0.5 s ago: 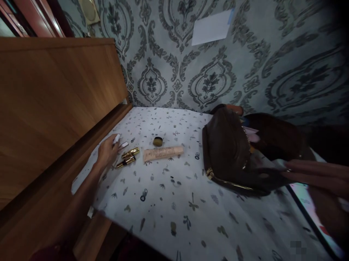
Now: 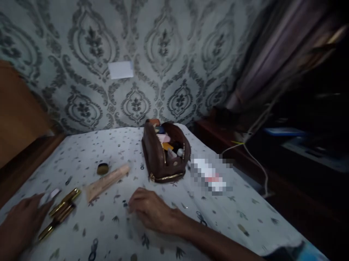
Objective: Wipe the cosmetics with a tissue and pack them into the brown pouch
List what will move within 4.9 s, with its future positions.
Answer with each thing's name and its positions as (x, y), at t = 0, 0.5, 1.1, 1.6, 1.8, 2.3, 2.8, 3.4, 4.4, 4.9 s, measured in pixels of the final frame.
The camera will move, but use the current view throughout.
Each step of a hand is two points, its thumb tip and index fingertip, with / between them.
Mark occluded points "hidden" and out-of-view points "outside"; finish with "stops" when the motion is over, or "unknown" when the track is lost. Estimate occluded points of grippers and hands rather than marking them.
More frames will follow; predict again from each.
white tissue: (64, 191) (96, 192) (129, 181) (134, 185) (133, 188) (128, 193) (126, 196) (123, 199) (125, 186) (137, 196)
pink lip gloss tube: (76, 191) (105, 185) (139, 183) (139, 188) (137, 205) (137, 213) (131, 201) (138, 184) (139, 182) (133, 183)
right hand: (138, 209)/(128, 215) (125, 205)/(119, 192) (144, 179)/(139, 178) (142, 176)/(138, 183) (136, 188)/(134, 201) (134, 196)/(134, 205) (139, 186)/(137, 190) (146, 174)/(145, 177) (138, 187)/(142, 182) (138, 194)/(134, 185)

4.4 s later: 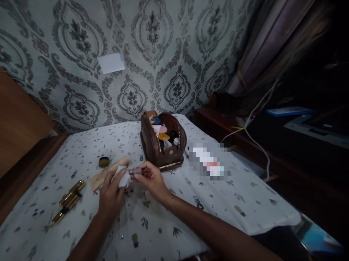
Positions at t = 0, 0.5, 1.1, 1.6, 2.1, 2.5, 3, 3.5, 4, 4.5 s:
white tissue: (123, 176) (134, 184) (119, 181) (130, 182) (123, 177) (120, 177) (121, 185) (120, 191) (155, 171) (167, 166)
pink lip gloss tube: (136, 172) (130, 173) (131, 170) (133, 166) (129, 176) (129, 179) (130, 178) (130, 173) (183, 148) (190, 130)
left hand: (120, 182)/(126, 170) (129, 190)/(138, 174) (116, 182)/(121, 168) (124, 189)/(134, 175) (118, 184)/(126, 169) (117, 184)/(126, 173) (120, 185)/(128, 179) (120, 191)/(125, 194) (162, 169)/(163, 162) (168, 165)/(173, 155)
right hand: (132, 176)/(138, 171) (135, 183)/(131, 175) (134, 171)/(136, 169) (134, 171)/(136, 171) (129, 179)/(127, 173) (129, 179)/(125, 176) (128, 180)/(127, 179) (131, 177)/(129, 169) (184, 150)/(183, 145) (189, 132)/(192, 132)

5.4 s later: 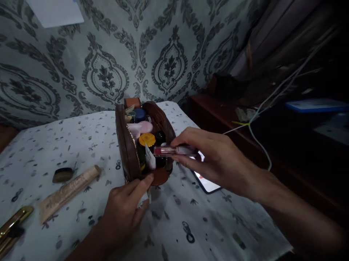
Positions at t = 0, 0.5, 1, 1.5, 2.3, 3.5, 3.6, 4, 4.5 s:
white tissue: (144, 198) (144, 198) (144, 202) (143, 203) (142, 201) (118, 218) (103, 221) (36, 227) outside
pink lip gloss tube: (173, 152) (166, 147) (157, 140) (148, 159) (148, 162) (141, 172) (141, 172) hidden hidden
left hand: (145, 193)/(154, 176) (144, 192)/(153, 176) (144, 195)/(154, 177) (143, 197)/(152, 179) (140, 196)/(151, 178) (122, 210)/(129, 190) (108, 215)/(116, 195) (42, 223)/(52, 204) outside
right hand: (173, 154)/(168, 151) (158, 150)/(149, 146) (157, 139)/(152, 136) (146, 166)/(146, 163) (147, 157)/(142, 157) (168, 158)/(162, 166) (160, 188)/(171, 205) (105, 239)/(109, 240) (75, 212)/(78, 206)

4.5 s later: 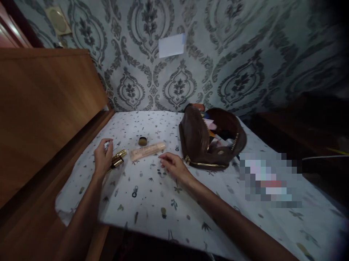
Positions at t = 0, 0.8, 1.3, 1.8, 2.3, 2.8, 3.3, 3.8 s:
white tissue: (106, 146) (144, 138) (153, 143) (159, 155) (145, 173) (152, 175) (145, 179) (151, 175)
small round black-lidded jar: (143, 141) (151, 141) (158, 141) (164, 157) (154, 166) (157, 159) (153, 168) (160, 168)
left hand: (112, 143)/(114, 142) (148, 137)/(148, 136) (163, 143)/(159, 139) (167, 153)/(164, 150) (157, 151)/(154, 159) (159, 156)/(161, 154) (152, 153)/(153, 157) (155, 154)/(156, 160)
right hand: (160, 161)/(159, 160) (149, 171)/(148, 170) (174, 155)/(160, 149) (160, 166)/(159, 149) (151, 179)/(152, 163) (154, 166)/(154, 153) (148, 180)/(150, 160) (154, 177)/(157, 160)

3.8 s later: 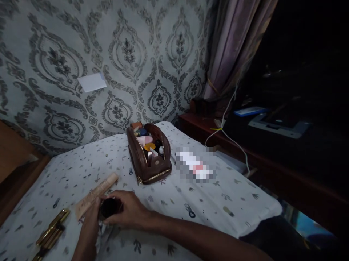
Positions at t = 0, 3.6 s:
small round black-lidded jar: (111, 208) (156, 131)
left hand: (100, 194)/(107, 199) (142, 151)/(144, 154)
right hand: (98, 229)/(102, 201) (155, 138)/(152, 130)

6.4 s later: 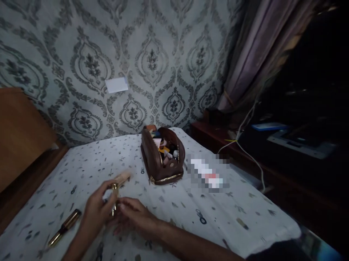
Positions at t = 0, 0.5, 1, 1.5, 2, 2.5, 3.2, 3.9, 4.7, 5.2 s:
white tissue: (107, 194) (119, 194) (106, 192) (113, 197) (112, 221) (117, 209) (108, 202) (108, 209) (113, 198) (114, 203)
shiny gold cosmetic tube: (114, 199) (126, 206) (121, 200) (122, 205) (120, 214) (120, 201) (115, 206) (115, 212) (120, 200) (122, 197)
left hand: (112, 187)/(113, 182) (124, 186)/(126, 189) (116, 183)/(116, 196) (122, 188)/(121, 200) (126, 191)/(127, 202) (118, 184)/(121, 193) (109, 184)/(113, 184) (110, 184)/(111, 200) (115, 188)/(119, 187) (119, 191)/(121, 186)
right hand: (121, 204)/(111, 205) (123, 198)/(126, 211) (123, 202)/(126, 200) (123, 206)/(121, 206) (123, 210)/(122, 203) (122, 204)/(119, 201) (119, 216)/(115, 203) (114, 230)/(117, 203) (124, 200)/(121, 195) (124, 199)/(123, 196)

